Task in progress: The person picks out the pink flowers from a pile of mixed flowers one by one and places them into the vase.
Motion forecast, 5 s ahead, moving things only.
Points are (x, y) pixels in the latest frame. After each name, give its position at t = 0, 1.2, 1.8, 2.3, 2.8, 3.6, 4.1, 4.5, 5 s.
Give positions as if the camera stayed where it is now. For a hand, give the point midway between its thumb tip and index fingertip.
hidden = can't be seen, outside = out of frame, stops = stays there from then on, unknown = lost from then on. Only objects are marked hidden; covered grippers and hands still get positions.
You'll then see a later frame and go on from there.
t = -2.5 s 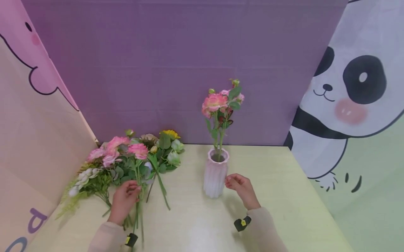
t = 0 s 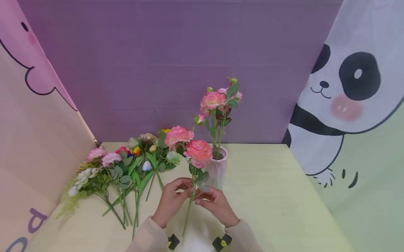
coral pink peony stem: (195, 166) (203, 166) (205, 166) (207, 164) (214, 160) (242, 142) (250, 131) (254, 121) (260, 111)
left hand: (196, 186) (202, 185) (202, 186) (200, 186) (188, 188) (161, 183) (152, 184) (145, 185) (135, 185)
right hand: (196, 196) (198, 196) (199, 196) (202, 194) (210, 191) (231, 173) (238, 161) (241, 151) (245, 142)

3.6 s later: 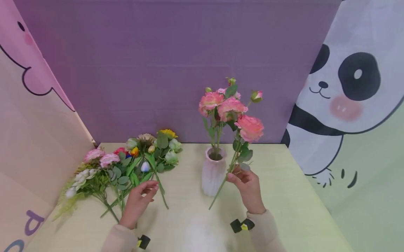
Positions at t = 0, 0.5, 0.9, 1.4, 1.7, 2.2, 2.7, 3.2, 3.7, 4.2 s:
coral pink peony stem: (241, 142) (249, 131) (253, 122) (259, 111) (260, 107) (264, 102) (263, 103) (256, 109) (249, 116) (245, 117)
left hand: (160, 184) (151, 185) (143, 186) (133, 186) (129, 188) (122, 190) (121, 193) stops
right hand: (230, 173) (237, 161) (240, 152) (244, 142) (244, 137) (247, 131) (245, 131) (239, 137) (231, 142) (231, 143)

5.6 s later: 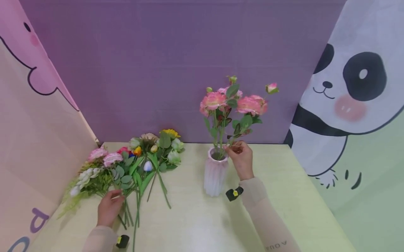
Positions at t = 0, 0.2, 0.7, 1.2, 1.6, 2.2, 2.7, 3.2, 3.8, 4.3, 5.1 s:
coral pink peony stem: (246, 119) (244, 120) (246, 123) (252, 127) (258, 128) stops
light pink peony stem: (115, 172) (115, 172) (115, 172) (116, 171) (118, 170) (131, 161) (140, 155) (150, 152) (172, 150) (191, 153) (202, 154)
left hand: (123, 193) (122, 193) (123, 194) (125, 193) (127, 194) (138, 188) (148, 187) (161, 188) (178, 190) (191, 193) (197, 195)
right hand: (229, 148) (228, 149) (228, 150) (229, 152) (234, 163) (227, 180) (217, 190) (204, 198) (197, 191) (193, 186) (196, 185)

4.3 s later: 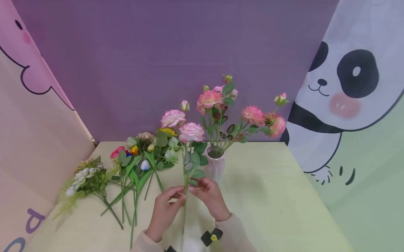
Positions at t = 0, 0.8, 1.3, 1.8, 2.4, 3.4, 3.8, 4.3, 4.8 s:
light pink peony stem: (187, 152) (198, 153) (210, 146) (222, 138) (235, 118) (248, 96) (253, 92) (249, 96) (246, 102)
left hand: (188, 192) (194, 194) (188, 193) (158, 188) (139, 187) (135, 189) (133, 190) stops
right hand: (190, 184) (193, 183) (202, 175) (212, 166) (223, 146) (235, 124) (238, 119) (235, 123) (234, 127)

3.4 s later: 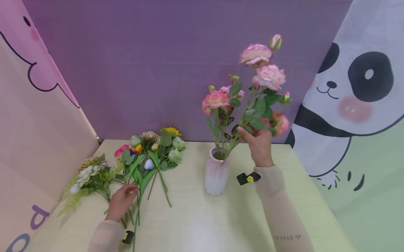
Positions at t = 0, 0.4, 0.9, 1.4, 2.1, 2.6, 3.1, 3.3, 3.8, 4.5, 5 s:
light pink peony stem: (256, 97) (261, 93) (257, 97) (253, 103) (242, 114) (230, 122) (210, 129) (208, 130) (204, 131) stops
left hand: (138, 188) (137, 190) (137, 191) (139, 192) (139, 193) (140, 193) (139, 193) (138, 193) (134, 193) (129, 195) (128, 197)
right hand: (241, 125) (245, 120) (241, 124) (240, 129) (233, 140) (227, 146) (222, 151) (221, 152) (221, 154) (227, 157) (233, 168)

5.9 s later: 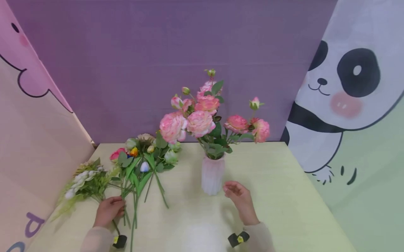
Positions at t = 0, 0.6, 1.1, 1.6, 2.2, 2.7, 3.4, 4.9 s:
deep pink rose stem: (119, 156) (131, 147) (134, 142) (128, 138) (136, 136) (142, 136) (174, 144) (258, 147)
left hand: (125, 200) (134, 198) (147, 199) (152, 198) (160, 202) (164, 204) (177, 204) (215, 196)
right hand: (226, 186) (223, 193) (219, 198) (216, 199) (210, 200) (209, 202) (209, 198) (218, 189)

